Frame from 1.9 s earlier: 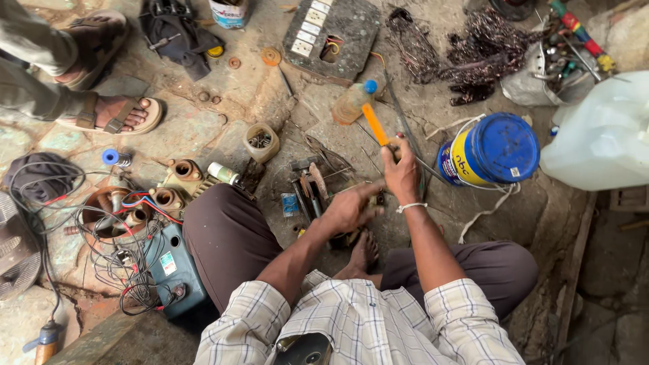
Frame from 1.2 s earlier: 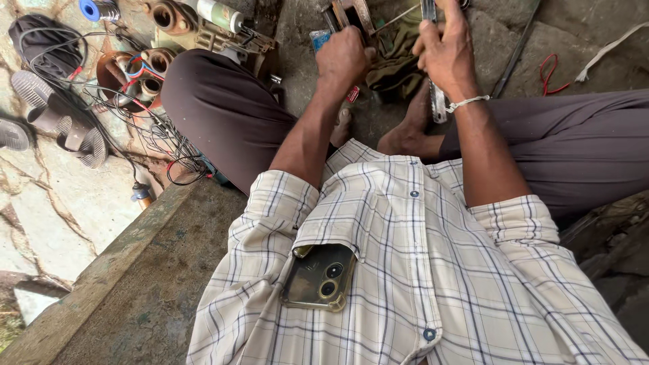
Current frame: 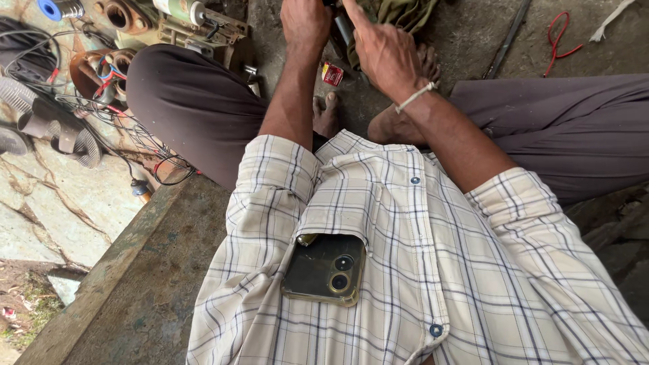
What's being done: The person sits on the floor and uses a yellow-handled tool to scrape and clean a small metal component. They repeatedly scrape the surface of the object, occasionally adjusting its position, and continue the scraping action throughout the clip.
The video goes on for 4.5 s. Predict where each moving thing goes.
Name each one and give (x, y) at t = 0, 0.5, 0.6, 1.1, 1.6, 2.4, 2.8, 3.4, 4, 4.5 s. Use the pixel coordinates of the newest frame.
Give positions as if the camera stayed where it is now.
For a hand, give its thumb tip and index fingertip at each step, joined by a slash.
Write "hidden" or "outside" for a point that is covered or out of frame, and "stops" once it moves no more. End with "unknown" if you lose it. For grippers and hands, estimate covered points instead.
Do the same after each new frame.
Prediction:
yellow-handled scraping blade: (342, 5) (333, 1) (345, 31) (337, 3) (351, 3) (373, 3) (368, 7) (362, 12) (371, 11) (379, 24)
round metal cover with long bolts: hidden outside outside outside outside outside outside outside (341, 8) (344, 18)
left hand: (322, 12)/(318, 2) (317, 10)/outside (312, 7)/outside outside (324, 5)/outside (327, 19)/outside (329, 23)/outside (325, 22)/outside (329, 20)/outside (337, 32)/(325, 8)
right hand: (359, 41)/outside (358, 48)/(345, 5) (370, 68)/(356, 26) (361, 54)/(350, 14) (355, 9)/outside (366, 8)/outside outside (382, 33)/outside (387, 32)/outside (392, 41)/outside

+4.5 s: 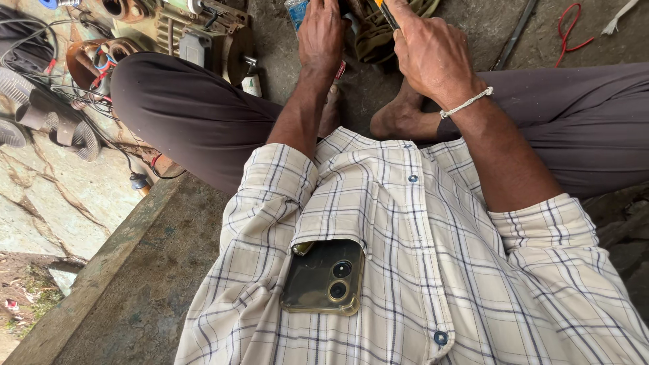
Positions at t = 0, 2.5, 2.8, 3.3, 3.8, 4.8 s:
yellow-handled scraping blade: (387, 14) (360, 22) (367, 32) (346, 29) (344, 10) outside
round metal cover with long bolts: (351, 6) hidden outside outside outside outside
left hand: (343, 21)/outside (350, 18)/(339, 8) (339, 12)/outside outside outside outside
right hand: (401, 33)/outside (378, 49)/(371, 5) (389, 67)/(384, 23) (355, 48)/outside (365, 43)/outside (367, 36)/outside

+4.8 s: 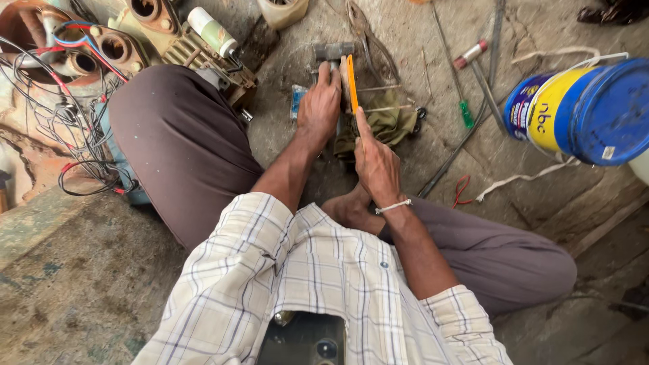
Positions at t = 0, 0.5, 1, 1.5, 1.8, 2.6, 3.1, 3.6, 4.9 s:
yellow-handled scraping blade: (356, 112) (353, 133) (356, 136) (353, 126) (351, 97) (372, 129) (363, 132) (357, 121) (358, 71)
round metal cover with long bolts: (345, 83) (342, 89) (346, 87) (343, 88) (342, 87) (344, 88) (345, 93) (340, 96) (348, 90)
left hand: (323, 99)/(328, 69) (327, 96)/(328, 72) (324, 97)/(329, 70) (327, 96)/(329, 72) (329, 98)/(331, 73) (323, 99)/(330, 71) (334, 113)/(334, 83) (335, 112)/(336, 84) (336, 111)/(340, 82)
right hand: (360, 153)/(366, 119) (355, 150)/(361, 116) (360, 161)/(365, 129) (358, 154)/(365, 120) (356, 130)/(359, 95) (369, 155)/(383, 123) (366, 164)/(376, 130) (364, 148)/(369, 110) (368, 100)/(372, 67)

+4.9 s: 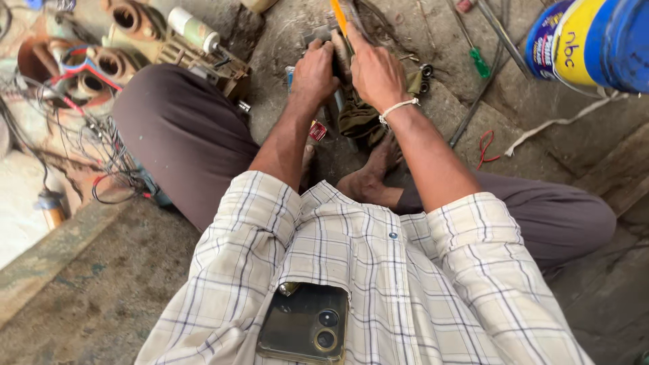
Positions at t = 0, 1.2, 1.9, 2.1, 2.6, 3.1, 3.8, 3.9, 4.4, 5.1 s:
yellow-handled scraping blade: (344, 30) (389, 128) (368, 111) (362, 111) (350, 85) (358, 102) (372, 124) (368, 115) (361, 113) (372, 130)
round metal cover with long bolts: (340, 55) (338, 74) (340, 76) (331, 69) (329, 67) (330, 73) (337, 78) (337, 79) (333, 76) (331, 72)
left hand: (332, 80)/(330, 48) (331, 85)/(329, 58) (342, 100)/(324, 59) (336, 101)/(321, 56) (331, 97)/(323, 57) (332, 97)/(325, 59) (341, 100)/(329, 66) (341, 100)/(329, 68) (332, 95)/(319, 65) (334, 94)/(320, 62)
right hand: (359, 60)/(357, 24) (400, 152)/(397, 117) (371, 135)/(372, 104) (368, 137)/(369, 106) (360, 113)/(361, 78) (361, 120)/(363, 82) (380, 147)/(380, 112) (380, 142)/(376, 109) (378, 144)/(368, 112) (379, 156)/(377, 119)

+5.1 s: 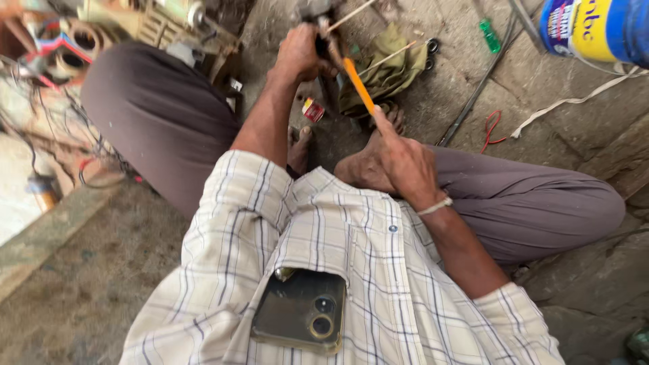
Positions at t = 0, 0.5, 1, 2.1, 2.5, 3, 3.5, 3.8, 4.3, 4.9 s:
yellow-handled scraping blade: (373, 112) (367, 98) (340, 48) (369, 100) (364, 99) (371, 86) (363, 96) (360, 79) (369, 93) (404, 97)
round metal cover with long bolts: (331, 49) (333, 49) (337, 49) (334, 47) (334, 49) (344, 60) (342, 55) (343, 49) (344, 51) (342, 55)
left hand: (335, 73)/(320, 37) (334, 73)/(316, 45) (327, 69)/(318, 46) (332, 72)/(323, 43) (334, 75)/(327, 46) stops
right hand: (380, 140)/(379, 100) (377, 125)/(374, 91) (364, 94)/(353, 60) (375, 130)/(377, 91) (373, 133)/(374, 94) (375, 119)/(378, 78) (377, 126)/(370, 86) (374, 114)/(368, 72) (378, 118)/(365, 78) (408, 118)/(411, 98)

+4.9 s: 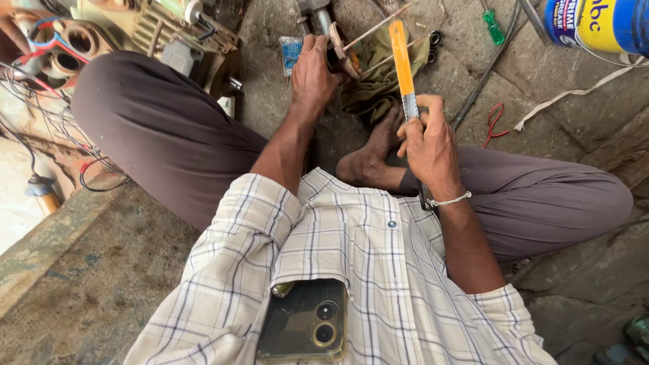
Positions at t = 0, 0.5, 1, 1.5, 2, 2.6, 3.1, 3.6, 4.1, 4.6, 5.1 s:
yellow-handled scraping blade: (409, 96) (373, 91) (381, 97) (406, 113) (382, 92) (352, 52) (328, 34) (375, 69) (370, 113) (343, 63) (332, 49)
round metal cover with long bolts: (342, 51) (337, 52) (339, 45) (342, 54) (336, 39) (331, 34) (321, 16) (332, 35) (322, 35) (322, 29) (317, 23)
left hand: (342, 79)/(328, 41) (338, 81)/(324, 40) (334, 77)/(327, 42) (344, 80)/(324, 37) (335, 58)/(322, 22) (332, 55)/(317, 19) (317, 35)/(306, 19) (306, 31)/(301, 21) (301, 27)/(296, 16) (321, 37)/(309, 16) (311, 29)/(308, 18)
right hand: (413, 118)/(416, 98) (377, 109)/(377, 81) (375, 100)/(374, 70) (410, 131)/(411, 104) (386, 114)/(393, 77) (363, 90)/(364, 50) (349, 78)/(346, 38) (373, 93)/(381, 54) (375, 128)/(376, 88) (344, 86)/(352, 49) (334, 74)/(341, 35)

